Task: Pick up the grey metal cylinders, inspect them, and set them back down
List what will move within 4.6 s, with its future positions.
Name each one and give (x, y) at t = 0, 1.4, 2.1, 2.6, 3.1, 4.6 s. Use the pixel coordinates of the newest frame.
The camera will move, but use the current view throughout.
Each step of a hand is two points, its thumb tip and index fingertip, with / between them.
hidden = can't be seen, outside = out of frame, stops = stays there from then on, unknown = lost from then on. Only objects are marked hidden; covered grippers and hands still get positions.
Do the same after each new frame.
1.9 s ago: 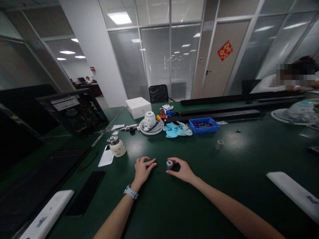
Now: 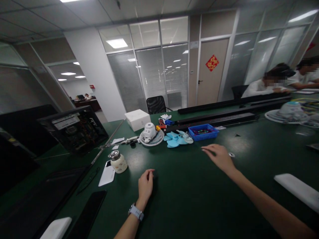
grey metal cylinder: (220, 151) (220, 151) (185, 169) (177, 175) (176, 174) (223, 155)
small dark screw: (202, 148) hidden hidden hidden (165, 174) (162, 177)
left hand: (150, 171)/(153, 170) (152, 171)/(154, 170) (162, 173)/(163, 169) (176, 171)/(176, 169) (163, 173)/(164, 171) (150, 168)/(153, 167)
right hand: (202, 153)/(200, 151) (222, 149)/(227, 144) (185, 169)/(183, 163) (175, 181)/(172, 169) (174, 180)/(173, 170) (172, 174)/(170, 167)

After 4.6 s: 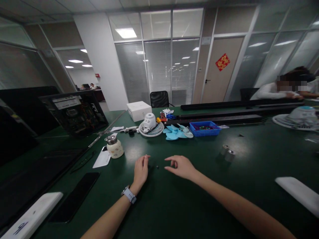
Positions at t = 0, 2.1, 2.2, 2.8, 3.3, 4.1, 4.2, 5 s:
grey metal cylinder: (230, 155) (229, 150) (221, 153) (170, 169) (170, 168) (186, 161) (218, 151) (231, 151)
small dark screw: (158, 167) hidden hidden hidden (166, 161) (155, 166) stops
left hand: (147, 157)/(150, 157) (150, 158)/(151, 159) (150, 158)/(151, 159) (166, 169)/(166, 163) (164, 162)/(165, 159) (144, 163)/(149, 166) (145, 165)/(149, 169) (146, 166)/(149, 169)
right hand: (169, 165)/(167, 158) (223, 152)/(232, 152) unknown

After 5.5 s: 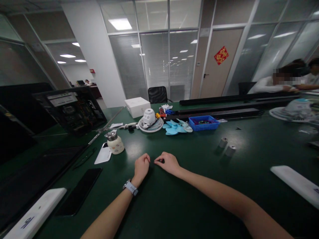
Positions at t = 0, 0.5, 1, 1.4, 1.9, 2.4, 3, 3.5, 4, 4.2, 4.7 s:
grey metal cylinder: (223, 143) (223, 143) (223, 143) (223, 143) (223, 143) (201, 141) (172, 158) (171, 157) (173, 157) (172, 157) (214, 132)
small dark screw: (155, 162) (232, 143) (230, 143) (230, 144) hidden hidden hidden (168, 149) (159, 158) (156, 159) (156, 159)
left hand: (146, 160)/(149, 162) (146, 160)/(150, 163) (146, 161)/(150, 163) (147, 161)/(150, 163) (147, 160)/(150, 163) (147, 160)/(151, 163) (169, 155)/(169, 153) (165, 151)/(166, 149) (158, 159)/(157, 155) (149, 152)/(150, 148) (145, 154)/(150, 156)
right hand: (156, 162)/(155, 161) (234, 144)/(231, 142) (233, 145)/(232, 143) (234, 146)/(232, 144) (223, 138)/(231, 134) (199, 143)/(198, 139) (169, 163)/(169, 150) (169, 163)/(169, 155) (171, 162)/(172, 155) (170, 163)/(171, 154) (208, 134)/(214, 132)

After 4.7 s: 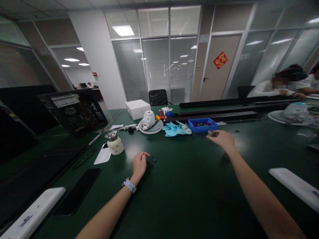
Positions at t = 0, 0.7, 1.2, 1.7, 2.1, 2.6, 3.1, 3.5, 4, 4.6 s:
grey metal cylinder: (229, 152) (229, 152) (229, 152) (229, 152) (229, 152) (229, 152) (229, 152) (229, 151) (227, 149) (213, 151)
grey metal cylinder: (212, 134) (224, 147) stops
small dark screw: (155, 160) (155, 160) (155, 160) (162, 153) (224, 139) (225, 141) hidden hidden hidden hidden
right hand: (207, 136)/(213, 135) (194, 141)/(195, 133) (154, 162)/(156, 155) (164, 153)/(163, 152) (226, 139)/(223, 138) (227, 141)/(224, 140) unknown

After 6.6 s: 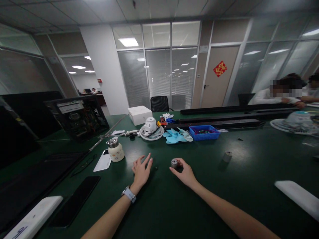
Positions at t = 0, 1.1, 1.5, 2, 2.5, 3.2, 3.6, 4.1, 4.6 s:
grey metal cylinder: (174, 164) (236, 164) (234, 162) stops
small dark screw: (156, 168) (156, 168) (156, 168) hidden hidden (175, 165) (242, 152) (229, 152) (229, 152)
left hand: (151, 160)/(150, 154) (146, 167)/(149, 171) stops
right hand: (172, 168)/(173, 161) (220, 162)/(231, 155) (161, 171)/(159, 165) (155, 174)/(153, 168) (152, 173)/(151, 166) (180, 163)/(175, 163) (242, 152)/(243, 151) (238, 157)/(230, 152) (236, 156)/(228, 152)

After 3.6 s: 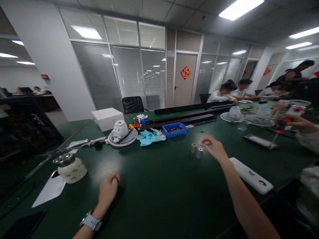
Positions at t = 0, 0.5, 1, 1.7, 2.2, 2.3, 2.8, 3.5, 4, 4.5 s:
grey metal cylinder: (194, 147) (194, 147) (194, 147) (194, 147) (194, 147) (194, 147) (194, 146) (144, 170) stops
small dark screw: (202, 143) (194, 144) (193, 144) (194, 144) hidden hidden hidden hidden hidden hidden
left hand: (115, 179)/(118, 183) (115, 179)/(118, 182) (115, 179)/(118, 183) (116, 179)/(119, 182) (115, 179)/(119, 182) (115, 179)/(119, 182) (115, 179)/(119, 182) (120, 177)/(126, 176) (142, 168)/(143, 165) (141, 167)/(141, 166)
right hand: (202, 143)/(202, 141) (200, 148)/(194, 145) (199, 147)/(193, 144) (198, 146)/(193, 143) (198, 145)/(194, 142) (197, 146)/(194, 143) (190, 146)/(195, 142) (142, 174)/(142, 159) (139, 179)/(140, 166) (140, 178)/(142, 169)

